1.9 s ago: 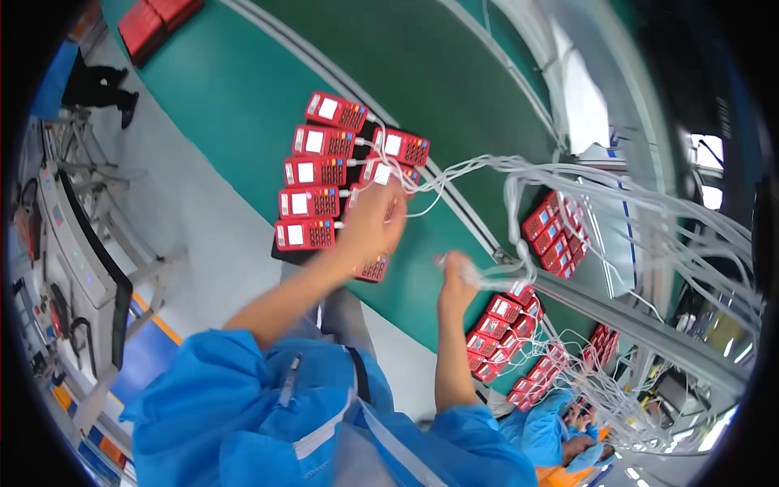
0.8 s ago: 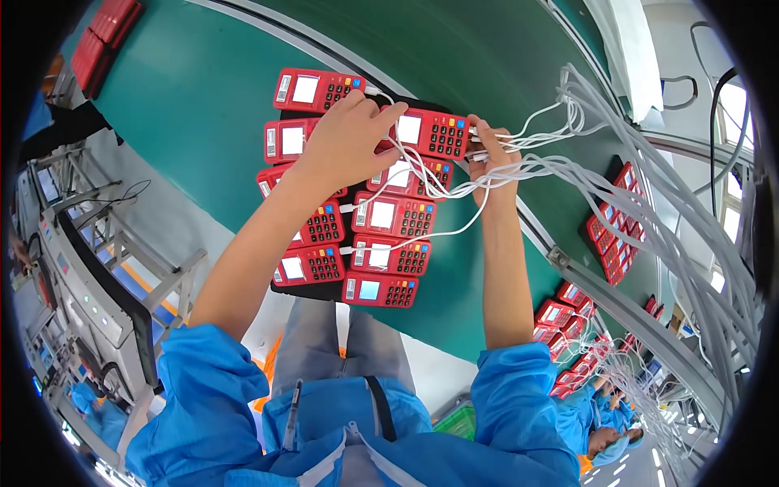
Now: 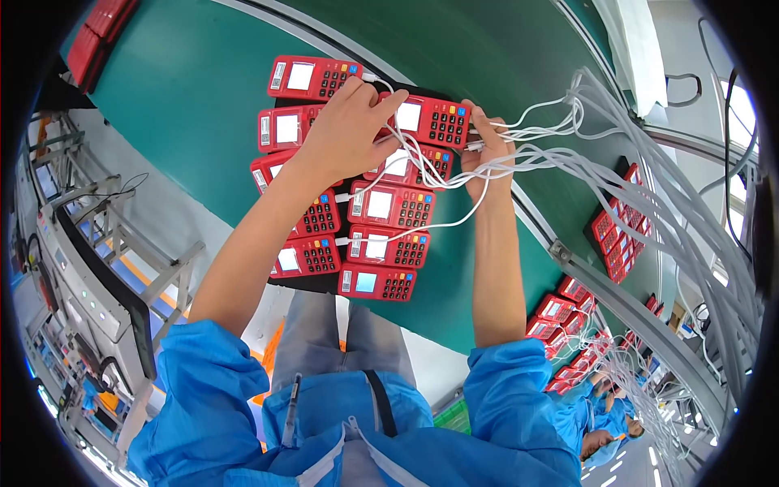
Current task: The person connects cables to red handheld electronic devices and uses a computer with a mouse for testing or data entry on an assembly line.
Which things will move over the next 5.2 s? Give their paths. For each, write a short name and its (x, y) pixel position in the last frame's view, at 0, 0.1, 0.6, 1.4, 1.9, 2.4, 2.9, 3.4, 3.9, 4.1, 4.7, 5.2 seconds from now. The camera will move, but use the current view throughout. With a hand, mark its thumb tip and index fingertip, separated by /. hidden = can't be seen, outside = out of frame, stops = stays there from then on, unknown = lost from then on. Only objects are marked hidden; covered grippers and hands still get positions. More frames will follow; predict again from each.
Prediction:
bunch of white USB cables: (538, 130) (539, 133) (525, 154) (497, 153) (496, 154) (492, 142) (480, 173) (471, 177) (476, 181) (475, 177) (480, 163) (464, 178)
left hand: (394, 138)/(401, 94) (394, 136)/(402, 93) (385, 133)/(390, 98) (363, 169)/(384, 132) (361, 170)/(386, 133) (365, 167)/(386, 129) (354, 211)/(360, 173) (345, 211)/(346, 166) (351, 212)/(351, 168) (350, 210)/(350, 166) (362, 225)/(358, 186) (359, 251)/(349, 214)
right hand: (480, 111)/(482, 123) (477, 111)/(480, 122) (510, 171)/(498, 172) (474, 152)/(463, 147) (473, 154)/(462, 145) (462, 146)/(456, 146) (447, 207)/(443, 207) (441, 192)/(434, 192) (451, 191)/(440, 188) (449, 188)/(438, 187) (468, 190)/(465, 200) (435, 226)/(439, 231)

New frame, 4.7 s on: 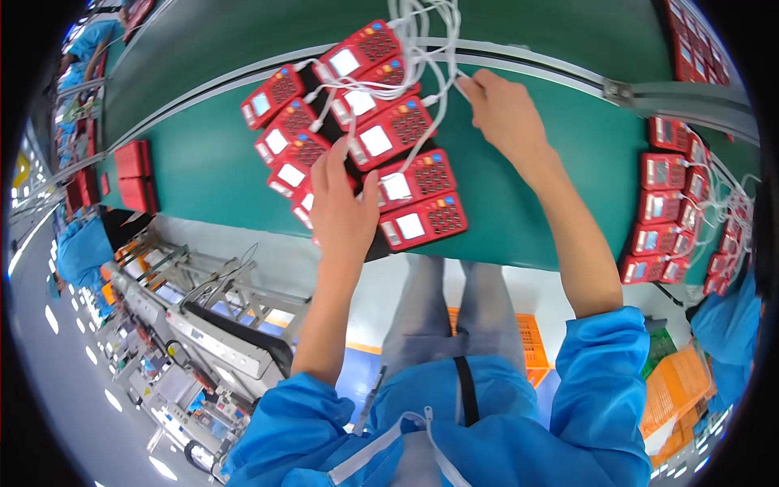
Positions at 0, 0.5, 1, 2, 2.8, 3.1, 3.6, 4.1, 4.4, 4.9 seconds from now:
bunch of white USB cables: (448, 55) (453, 80) (462, 93) (466, 98) (460, 81) (478, 94) (481, 110) (491, 114) (490, 113) (480, 101)
left hand: (373, 178)/(344, 148) (390, 204)/(357, 175) (390, 202)/(361, 174) (385, 200)/(355, 170) (411, 235)/(398, 203) (410, 232)/(397, 202) (409, 234)/(389, 200) (419, 235)/(395, 198) (420, 236)/(395, 198) (416, 228)/(395, 189)
right hand: (455, 86)/(469, 98) (454, 140)/(466, 143) (450, 140)/(448, 146) (451, 144)/(447, 144) (454, 132)/(466, 137) (464, 169)/(470, 170) (458, 183)/(458, 188) (461, 179)/(462, 184) (460, 182)/(459, 188) (502, 248)/(512, 216)

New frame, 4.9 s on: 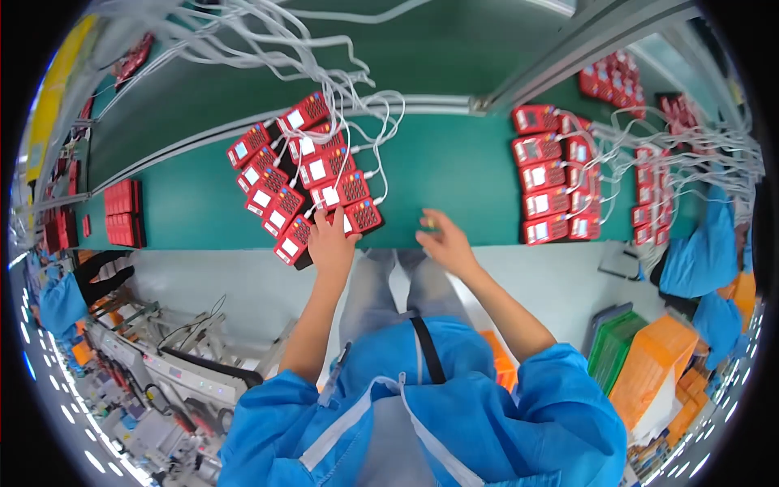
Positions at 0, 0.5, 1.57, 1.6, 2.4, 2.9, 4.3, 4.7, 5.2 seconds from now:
left hand: (354, 238)/(335, 210) (342, 257)/(334, 247) (269, 216)/(264, 225) (265, 219)/(257, 228) (235, 228)/(253, 236) (235, 230)/(252, 238) (239, 222)/(253, 231) (245, 220)/(248, 233) (239, 230)/(236, 240)
right hand: (417, 240)/(423, 217) (503, 409)/(498, 397) unknown

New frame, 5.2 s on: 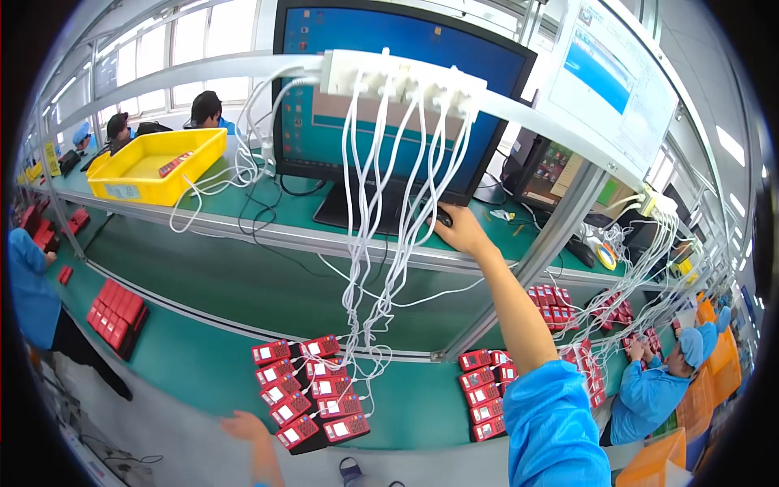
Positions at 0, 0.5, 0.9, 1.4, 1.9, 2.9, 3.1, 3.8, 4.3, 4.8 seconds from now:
black computer mouse: (441, 215) (442, 216) (444, 214) (445, 214) (443, 212) (435, 211) (434, 212) (439, 210) (464, 211) (454, 211)
left hand: (234, 407)/(226, 413) (346, 108)/(350, 84) (349, 89)/(358, 73) (350, 84)/(356, 69) (347, 102)/(343, 88) (380, 96)/(352, 96) (376, 89)/(346, 91) (428, 440)/(467, 412) (219, 399)/(208, 392) (234, 412)/(230, 425)
right hand: (432, 221)/(432, 201) (432, 224)/(431, 203) (433, 222)/(433, 202) (434, 221)/(435, 201) (433, 220)/(433, 199) (430, 218)/(430, 197) (429, 218)/(428, 197) (431, 219)/(431, 199) (447, 218)/(448, 198) (442, 219)/(442, 199)

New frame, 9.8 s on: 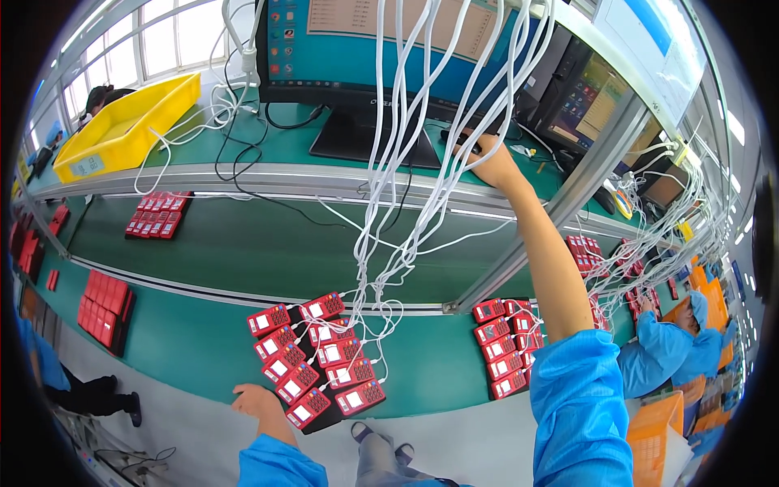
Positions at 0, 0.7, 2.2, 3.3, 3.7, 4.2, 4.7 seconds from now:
black computer mouse: (464, 144) (457, 141) (439, 136) hidden hidden hidden hidden
left hand: (226, 387)/(228, 405) (228, 385)/(231, 398) (245, 378)/(252, 379) (473, 390)/(460, 389) (460, 396)/(451, 393) (468, 375)/(457, 376) (466, 374)/(459, 373)
right hand: (447, 147)/(449, 127) (447, 146)/(446, 128) (431, 147)/(433, 118) (509, 374)/(507, 370) (500, 383)/(499, 376) (506, 355)/(504, 352) (501, 364)/(500, 355)

